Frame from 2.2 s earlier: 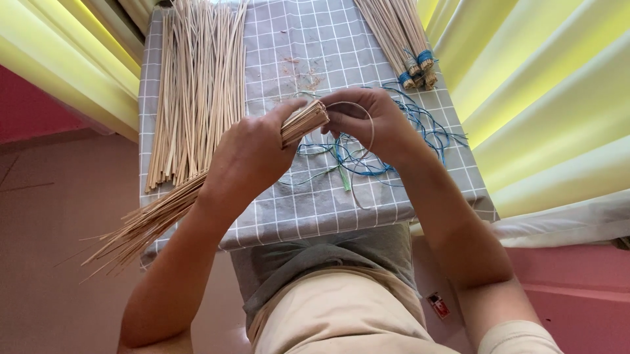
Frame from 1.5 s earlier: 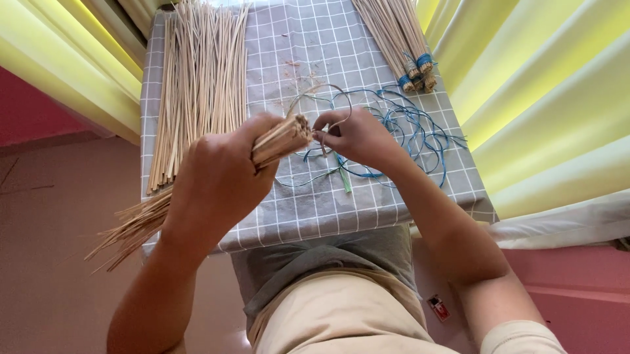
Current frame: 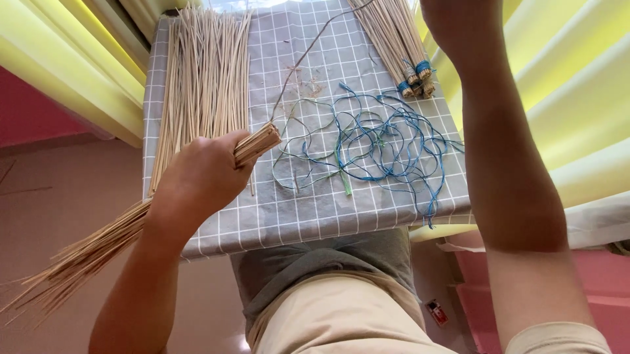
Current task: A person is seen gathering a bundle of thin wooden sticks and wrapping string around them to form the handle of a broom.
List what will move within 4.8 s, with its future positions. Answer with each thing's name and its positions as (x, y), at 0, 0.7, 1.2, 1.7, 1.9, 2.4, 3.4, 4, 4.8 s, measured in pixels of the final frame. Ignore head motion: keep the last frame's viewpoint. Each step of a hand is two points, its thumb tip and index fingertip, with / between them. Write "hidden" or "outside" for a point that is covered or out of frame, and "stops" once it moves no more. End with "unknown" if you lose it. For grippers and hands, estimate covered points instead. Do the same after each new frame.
bundle of thin wooden sticks: (141, 216) (167, 198) (174, 205) (175, 209) (174, 210) (198, 208) (189, 211) (172, 214) (159, 218)
off-white string: (311, 45) (309, 150) (328, 140) (347, 133) (364, 128) (345, 135) (325, 178) (319, 177) (322, 194)
left hand: (247, 161)/(250, 154) (277, 147)/(282, 135) (290, 152)/(297, 132) (284, 164)/(287, 157) (281, 166)/(283, 166) (305, 171)/(311, 155) (294, 174)/(300, 165) (312, 200)/(286, 180) (316, 202)/(294, 196)
right hand: (409, 13)/outside (329, 152)/(315, 153) (336, 142)/(330, 135) (364, 130)/(358, 124) (381, 124)/(376, 117) (352, 134)/(349, 128) (328, 166)/(324, 158) (327, 162)/(321, 162) (313, 169)/(318, 173)

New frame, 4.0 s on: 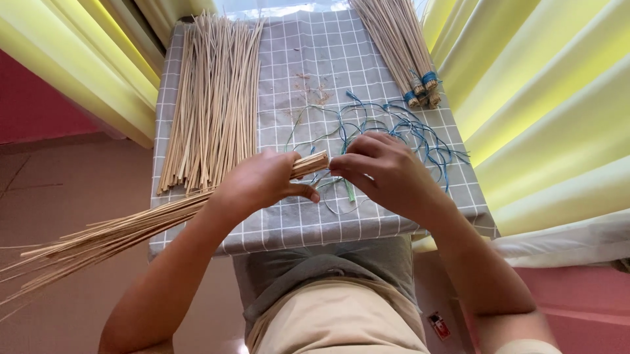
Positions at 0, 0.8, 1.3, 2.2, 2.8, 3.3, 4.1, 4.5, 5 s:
bundle of thin wooden sticks: (182, 210) (170, 213) (170, 214) (196, 221) (180, 194) (182, 197) (180, 197) (186, 208) (191, 210)
off-white string: (327, 179) (329, 196) (330, 197) (332, 180) (316, 164) (328, 162) (316, 158) (332, 178) (330, 172)
left hand: (319, 202)/(294, 182) (323, 204)/(301, 198) (326, 214)/(299, 196) (326, 205)/(319, 202) (306, 161)/(298, 160) (308, 171)/(305, 170) (307, 160)/(298, 160) (316, 183)/(310, 191) (324, 183)/(316, 184)
right hand: (336, 165)/(329, 165) (321, 171)/(326, 176) (325, 174)/(324, 179) (330, 157)/(327, 151) (328, 182)/(324, 177) (338, 141)/(332, 148) (328, 180)/(324, 178) (335, 162)/(331, 164) (331, 166)/(328, 163)

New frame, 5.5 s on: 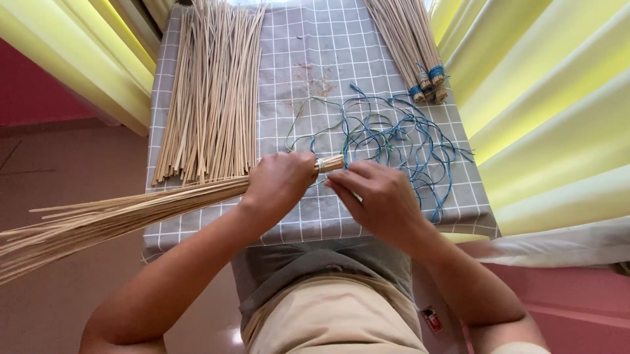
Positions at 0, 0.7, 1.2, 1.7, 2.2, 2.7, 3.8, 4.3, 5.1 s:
bundle of thin wooden sticks: (177, 201) (186, 207) (177, 202) (191, 206) (176, 198) (187, 209) (189, 216) (167, 202) (176, 213)
off-white string: (322, 166) (328, 169) (330, 172) (326, 167) (322, 166) (327, 175) (331, 185) (308, 162) (324, 173)
left hand: (307, 174)/(301, 176) (323, 180)/(311, 182) (312, 180)/(307, 182) (322, 176)/(312, 176) (305, 175)/(300, 178) (322, 188)/(312, 186) (323, 198)/(315, 195) (296, 171)/(287, 172) (316, 189)/(305, 188)
right hand: (333, 180)/(328, 180) (337, 168)/(332, 162) (339, 153)/(333, 155) (337, 167)/(331, 169) (332, 162)/(328, 162) (335, 166)/(328, 166) (335, 165)/(330, 167) (325, 187)/(324, 185) (331, 159)/(325, 158)

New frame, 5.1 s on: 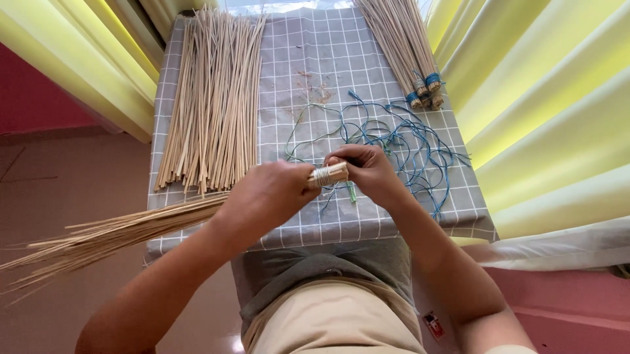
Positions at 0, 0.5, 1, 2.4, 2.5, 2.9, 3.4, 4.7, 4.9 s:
bundle of thin wooden sticks: (177, 216) (168, 212) (182, 222) (181, 222) (185, 224) (177, 223) (176, 224) (188, 231) (193, 234)
off-white string: (323, 176) (310, 165) (329, 192) (332, 195) (336, 199) (319, 182) (327, 195) (340, 194) (346, 200)
left hand: (316, 191)/(305, 191) (295, 176)/(288, 175) (316, 203)/(309, 197) (315, 203)/(311, 204) (321, 210)/(318, 205) (308, 193)/(300, 195) (308, 205)/(302, 205) (325, 205)/(319, 202) (333, 213)/(325, 210)
right hand: (330, 162)/(324, 161) (328, 186)/(323, 181) (329, 171)/(325, 163) (339, 168)/(333, 166) (335, 168)/(330, 164) (333, 189)/(325, 191) (341, 169)/(330, 172) (347, 165)/(339, 163) (343, 170)/(337, 165)

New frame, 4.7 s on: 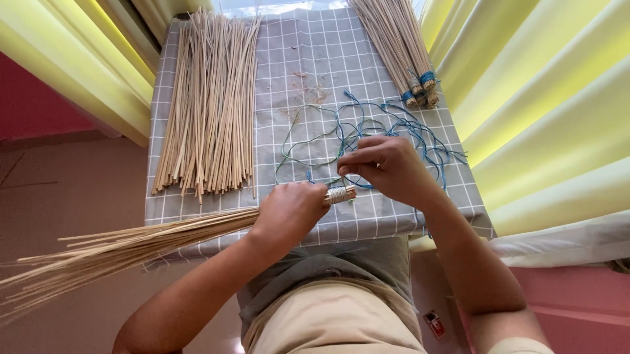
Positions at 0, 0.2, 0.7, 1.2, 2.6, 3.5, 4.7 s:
bundle of thin wooden sticks: (187, 231) (192, 234) (186, 226) (181, 221) (184, 215) (238, 244) (228, 235)
off-white string: (339, 194) (345, 199) (330, 174) (332, 184) (341, 181) (337, 236) (331, 175)
left hand: (324, 205)/(318, 202) (332, 212)/(324, 209) (315, 191)/(306, 192) (312, 198)/(304, 197) (351, 189)/(308, 223) (345, 219)/(300, 250) (327, 147)/(297, 195)
right hand: (346, 165)/(337, 162) (341, 170)/(335, 164) (339, 192)/(336, 190) (355, 190)/(346, 186) (355, 159)/(342, 154) (342, 200)/(335, 204) (342, 194)/(333, 194)

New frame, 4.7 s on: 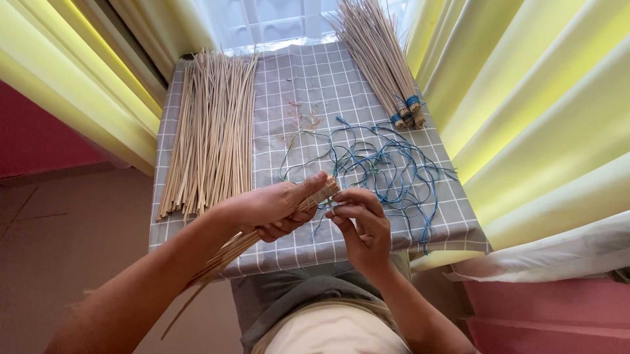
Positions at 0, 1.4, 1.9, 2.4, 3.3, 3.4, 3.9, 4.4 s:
bundle of thin wooden sticks: (226, 256) (233, 277) (196, 264) (214, 273) (204, 279) (203, 279) (203, 255) (171, 246)
off-white string: (324, 195) (329, 202) (334, 218) (333, 231) (323, 257) (325, 254) (327, 231) (326, 219)
left hand: (319, 169)/(293, 215) (323, 177)/(302, 225) (336, 209)/(305, 245) (314, 226)/(313, 249) (311, 247)/(302, 252) (312, 243)/(303, 246) (314, 221)/(303, 221) (308, 215)/(304, 221)
right hand: (335, 213)/(327, 213) (337, 216)/(336, 215) (333, 229)/(328, 231) (336, 240)/(335, 248) (323, 271)/(322, 279) (323, 267)/(322, 272) (324, 239)/(322, 245) (324, 225)/(322, 232)

